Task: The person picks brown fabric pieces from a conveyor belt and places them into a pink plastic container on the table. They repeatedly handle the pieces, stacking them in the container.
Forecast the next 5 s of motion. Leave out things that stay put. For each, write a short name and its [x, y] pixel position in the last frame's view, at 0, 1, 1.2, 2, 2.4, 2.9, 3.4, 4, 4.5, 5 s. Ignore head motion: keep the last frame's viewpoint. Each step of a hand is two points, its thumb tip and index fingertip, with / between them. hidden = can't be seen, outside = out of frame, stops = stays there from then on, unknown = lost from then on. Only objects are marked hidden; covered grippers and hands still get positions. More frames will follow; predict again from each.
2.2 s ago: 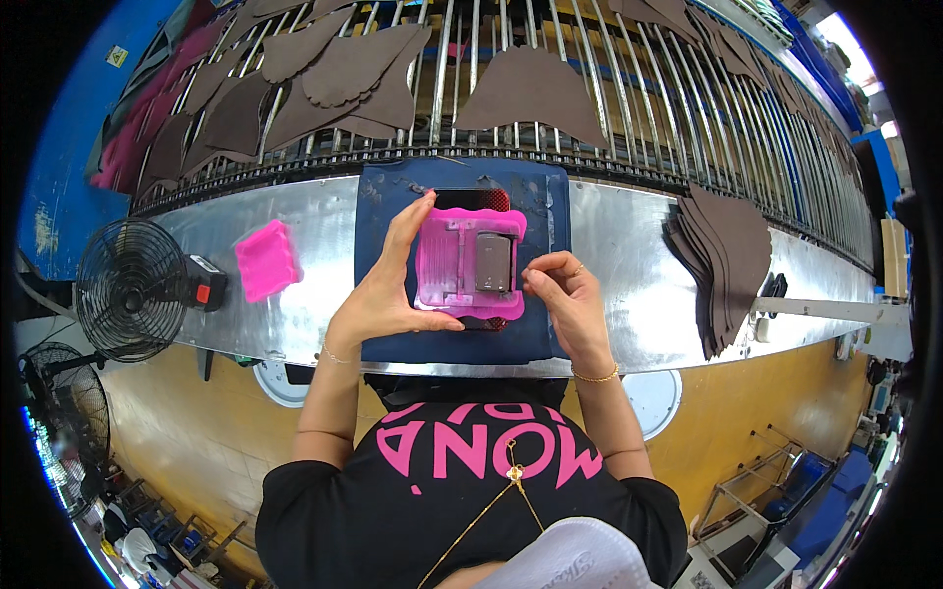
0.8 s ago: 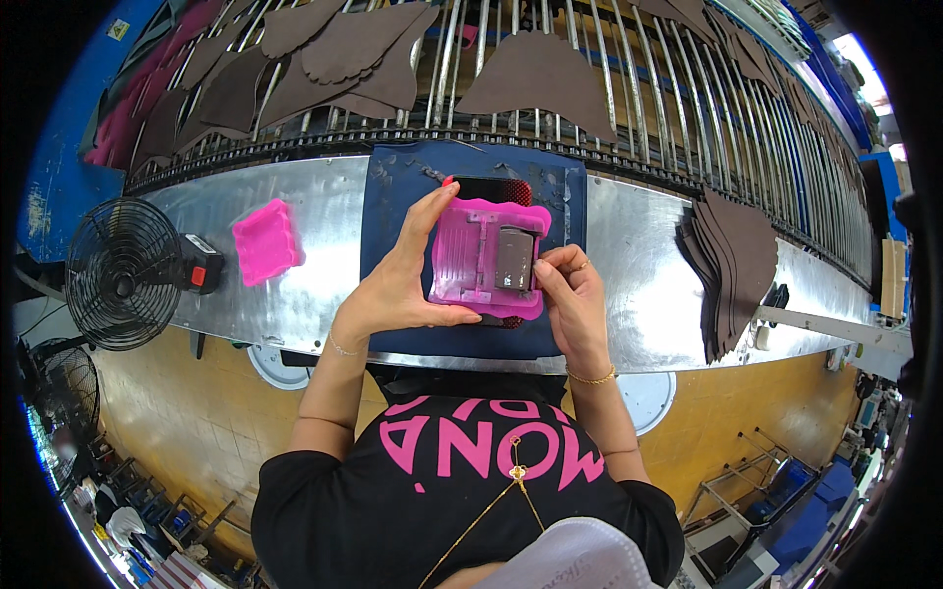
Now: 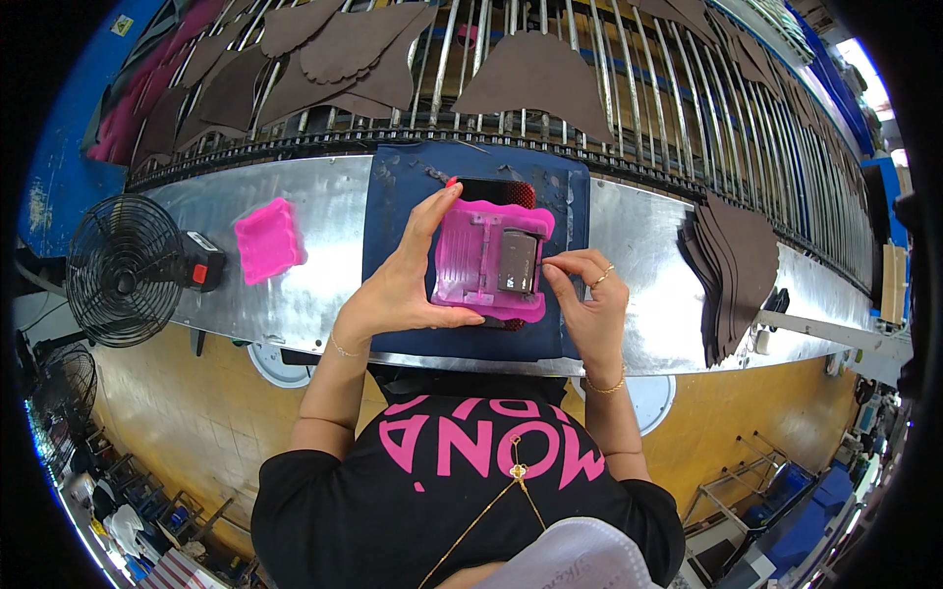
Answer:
brown scalloped fabric piece: [746, 259] [746, 259] [746, 259] [746, 259] [750, 260] [751, 257] [759, 258] [528, 84] [485, 142] [689, 335]
right hand: [549, 270]/[552, 263] [570, 248]/[577, 247] [574, 205]/[579, 204] [742, 259]/[747, 264] [731, 295]/[746, 321] [731, 295]/[751, 318] [759, 286]/[768, 291] [601, 222]/[624, 186] [565, 258]/[566, 248] [710, 342]/[712, 339]

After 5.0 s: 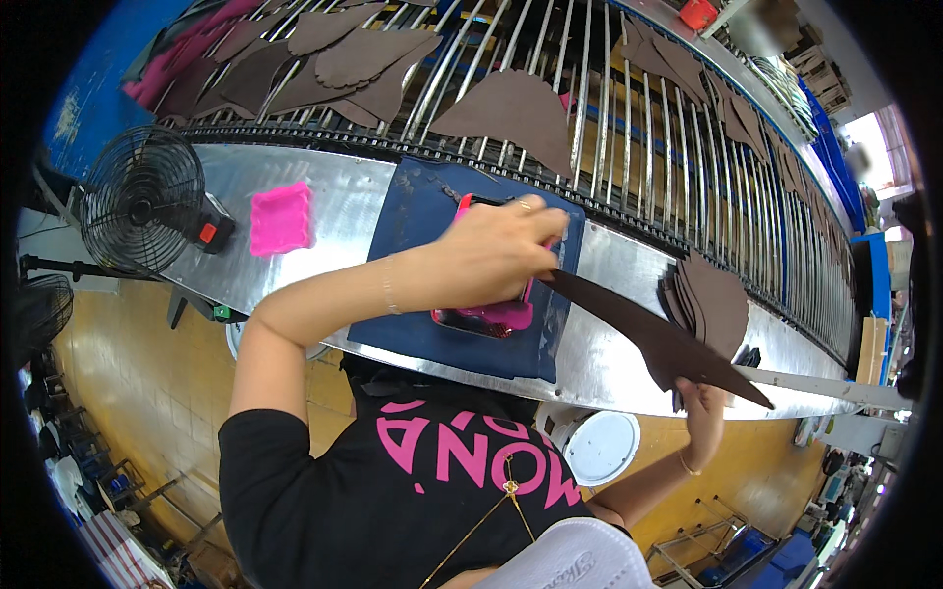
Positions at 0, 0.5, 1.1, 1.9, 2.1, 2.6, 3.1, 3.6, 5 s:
brown scalloped fabric piece: [663, 342] [679, 107] [485, 84] stops
thick stack of brown fabric pieces: hidden hidden [691, 191] [691, 191] [691, 191] [691, 191] [691, 191] [691, 180] [710, 184]
left hand: [536, 274]/[536, 270] [459, 55]/[439, 12] [283, 190]/[264, 168] [338, 175]/[322, 144] [327, 186]/[313, 156] [357, 182]/[348, 150] [368, 188]/[366, 158] [355, 191]/[352, 163] [288, 193]/[286, 177]
right hand: [680, 382]/[682, 380] [716, 184]/[728, 177] [501, 113]/[498, 120] [677, 207]/[660, 192] [681, 207]/[665, 190] [691, 192]/[675, 173] [693, 188]/[669, 192] [694, 186]/[676, 171] [682, 173]/[676, 169]

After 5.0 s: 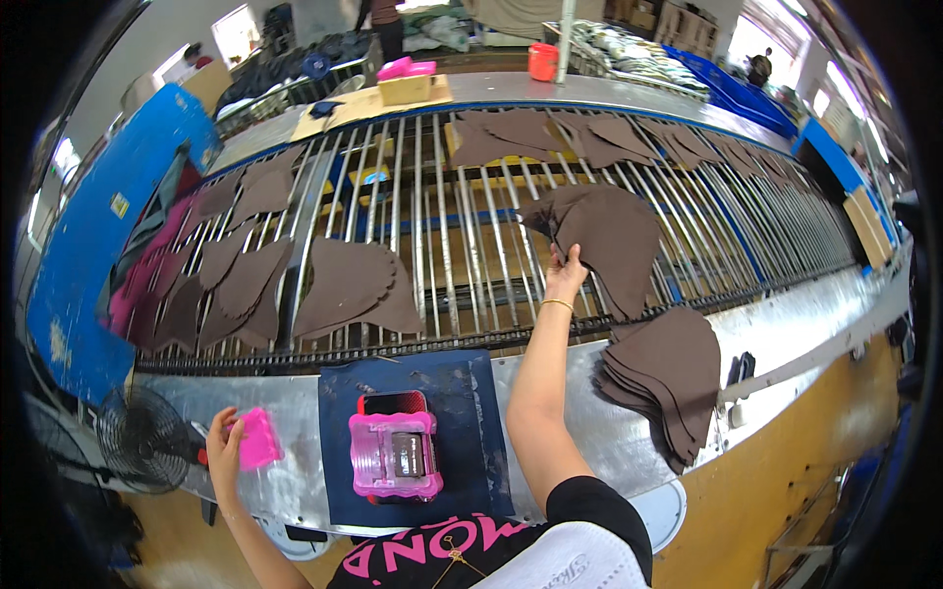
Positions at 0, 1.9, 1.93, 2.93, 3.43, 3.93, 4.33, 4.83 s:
stack of brown fabric pieces: [666, 375] [666, 375] [666, 375] [666, 375] [666, 375] [688, 394] [680, 399] [733, 384]
thick stack of brown fabric pieces: [601, 239] [568, 244] [571, 242] [693, 197] [712, 274] [673, 262] [661, 270] [649, 305]
left hand: [239, 422]/[234, 408] [546, 236]/[542, 256] [547, 234]/[544, 254] [593, 171]/[620, 140] [628, 228]/[669, 215] [580, 248]/[630, 240] [559, 262]/[615, 254] [591, 289]/[642, 290]
right hand: [578, 242]/[572, 240] [606, 232]/[614, 226] [606, 235]/[614, 227] [800, 221]/[827, 158] [743, 376]/[741, 385] [686, 377]/[719, 388] [685, 378]/[712, 383] [732, 370]/[755, 355]

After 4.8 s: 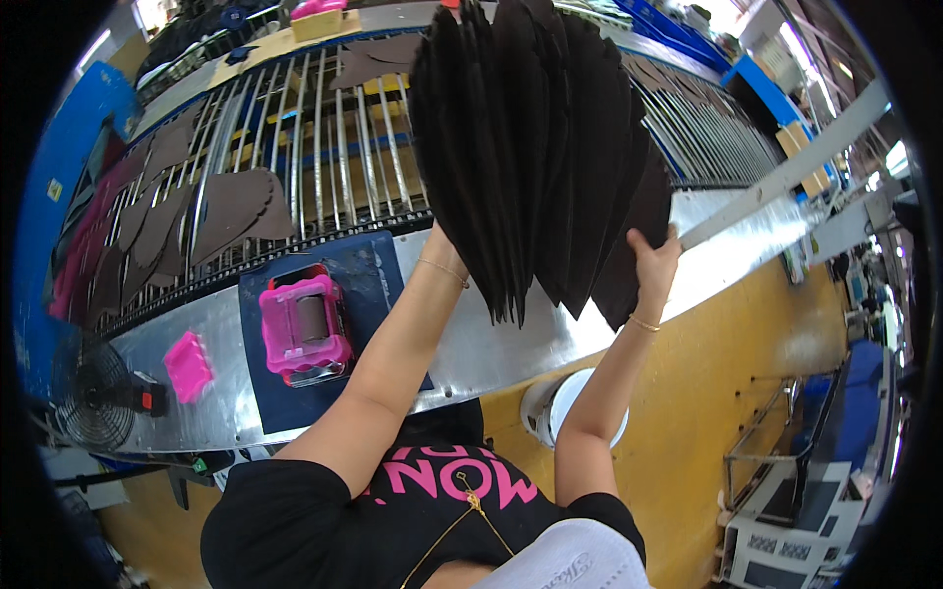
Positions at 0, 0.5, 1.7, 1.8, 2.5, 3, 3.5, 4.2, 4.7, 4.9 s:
stack of brown fabric pieces: [631, 236] [770, 204] [563, 221] stops
thick stack of brown fabric pieces: [519, 155] [583, 247] [511, 268] stops
brown scalloped fabric piece: hidden hidden [567, 168] [529, 105] [106, 314] [302, 307] [411, 189] [170, 170] [179, 204] [150, 223]
brown scalloped fabric piece: hidden hidden hidden hidden hidden hidden hidden [596, 205] [599, 201] [612, 154]
left hand: [452, 137]/[508, 139] [566, 228]/[567, 232] [250, 419]/[265, 368] [223, 370]/[228, 323] [133, 328]/[132, 317] [249, 324]/[248, 315] [341, 172]/[341, 107] [190, 209]/[182, 201] [211, 222]/[211, 223] [208, 209]/[208, 208]
right hand: [633, 232]/[657, 220] [785, 261]/[816, 261] [614, 199]/[626, 195] [588, 173]/[603, 165] [301, 312]/[295, 299] [444, 311]/[440, 301] [603, 217]/[604, 202] [609, 252]/[643, 254] [625, 239]/[646, 238] [638, 207]/[656, 206]

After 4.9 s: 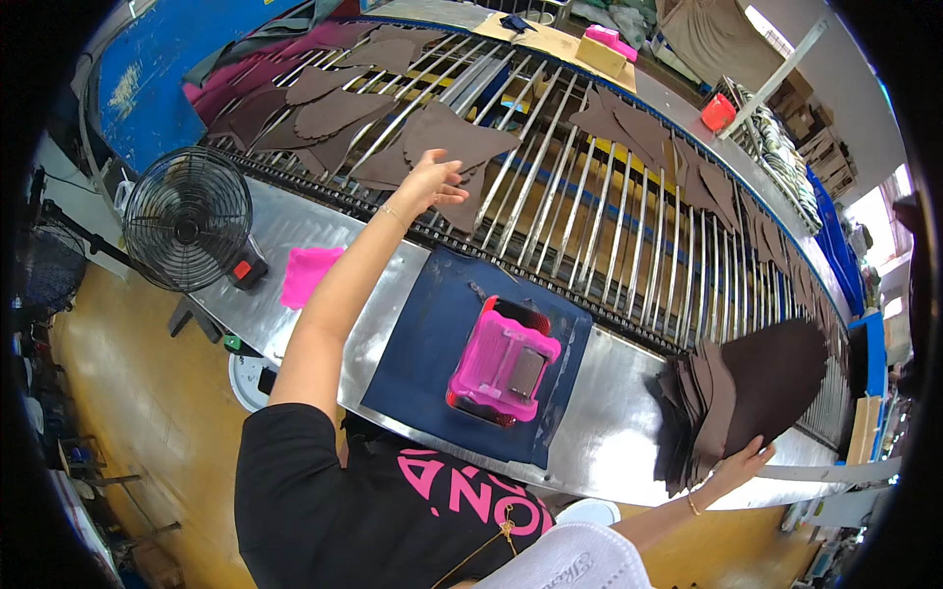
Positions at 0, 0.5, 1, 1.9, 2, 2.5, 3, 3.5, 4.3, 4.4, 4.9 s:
brown scalloped fabric piece: [769, 383] [612, 243] [525, 337] [659, 241] [580, 164] [438, 155] stops
brown scalloped fabric piece: hidden hidden hidden [723, 398] [723, 398] [723, 395] [728, 403] [723, 396] [553, 217] [521, 227] [590, 358]
left hand: [459, 163]/[451, 157] [440, 216]/[438, 213] [409, 304]/[409, 301] [606, 200]/[595, 183] [519, 154]/[501, 135] [404, 160]/[393, 157] [451, 169]/[432, 139] [501, 212]/[492, 170] [388, 216]/[394, 213] [360, 229]/[362, 223] [464, 320]/[463, 315]
right hand: [759, 435]/[766, 438] [595, 354]/[604, 350] [584, 390]/[581, 375] [748, 407]/[760, 394] [742, 423]/[754, 414] [707, 436]/[719, 453] [721, 441]/[736, 445] [715, 423]/[722, 432] [559, 356]/[581, 337] [539, 357]/[550, 344] [603, 412]/[609, 403]

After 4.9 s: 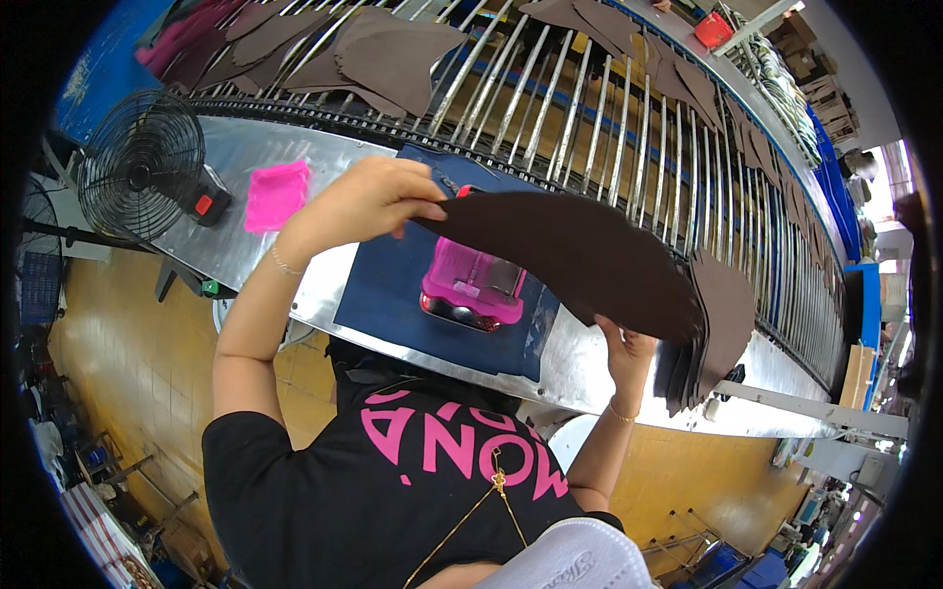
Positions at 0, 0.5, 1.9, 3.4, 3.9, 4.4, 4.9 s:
brown scalloped fabric piece: [582, 258] [702, 203] [507, 114] [507, 114] [507, 114] hidden hidden
brown scalloped fabric piece: hidden hidden [751, 276] [681, 343] [608, 88] [481, 88] [476, 90]
left hand: [432, 213]/[431, 208] [528, 177]/[525, 158] [422, 151]/[426, 132] [560, 273]/[563, 265] [374, 80]/[371, 56] [279, 165]/[277, 151] [332, 144]/[333, 127]
right hand: [599, 317]/[605, 307] [711, 295]/[716, 284] [748, 326]/[753, 328] [692, 390]/[696, 382] [648, 137]/[655, 126] [503, 112]/[511, 107] [718, 313]/[725, 328]

